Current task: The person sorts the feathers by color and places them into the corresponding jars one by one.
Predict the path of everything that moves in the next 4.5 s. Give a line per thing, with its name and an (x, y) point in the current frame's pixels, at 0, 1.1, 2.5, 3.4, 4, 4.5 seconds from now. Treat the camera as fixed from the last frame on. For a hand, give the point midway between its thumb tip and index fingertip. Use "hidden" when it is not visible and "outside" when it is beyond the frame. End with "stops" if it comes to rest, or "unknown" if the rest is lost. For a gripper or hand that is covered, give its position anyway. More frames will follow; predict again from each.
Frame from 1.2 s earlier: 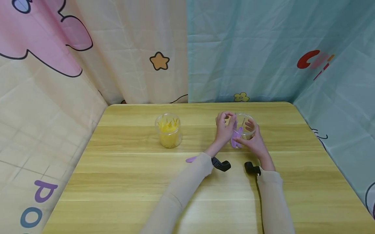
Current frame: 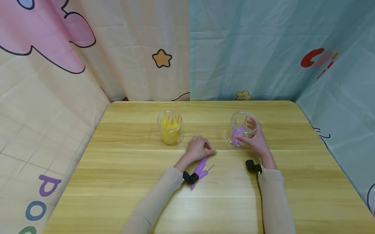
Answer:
left hand: (212, 152) (215, 151) (226, 103) (221, 124) (209, 153) (207, 161)

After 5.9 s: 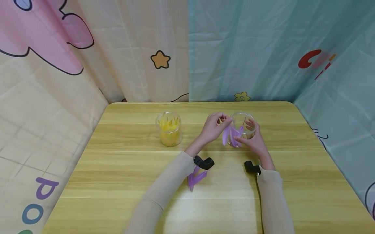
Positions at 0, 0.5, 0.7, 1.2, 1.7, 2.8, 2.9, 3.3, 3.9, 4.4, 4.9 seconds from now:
purple feather: (226, 135) (238, 117) (238, 121) hidden hidden hidden hidden hidden hidden hidden hidden
purple feather: (191, 181) (191, 181) (191, 181) (191, 181) (191, 181) hidden hidden (205, 157) (235, 125) (240, 128) hidden
left hand: (230, 121) (236, 106) (237, 109) (233, 120) (217, 133) (207, 163) (209, 162) (217, 148) (235, 113) (239, 118) (229, 135)

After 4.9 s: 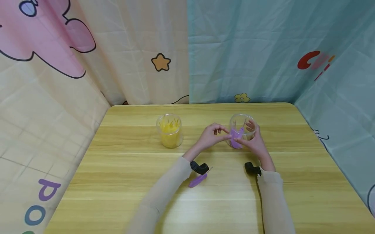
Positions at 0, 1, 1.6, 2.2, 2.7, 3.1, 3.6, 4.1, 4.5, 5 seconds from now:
purple feather: (199, 180) hidden hidden hidden hidden (205, 170) (232, 129) (235, 123) hidden hidden
left hand: (229, 136) (210, 170) (210, 170) (210, 171) (209, 172) (219, 157) (233, 117) (232, 112) (225, 123) (197, 143)

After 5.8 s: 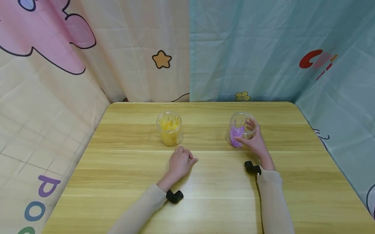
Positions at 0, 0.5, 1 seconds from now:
left hand: (193, 161) (206, 150) unknown

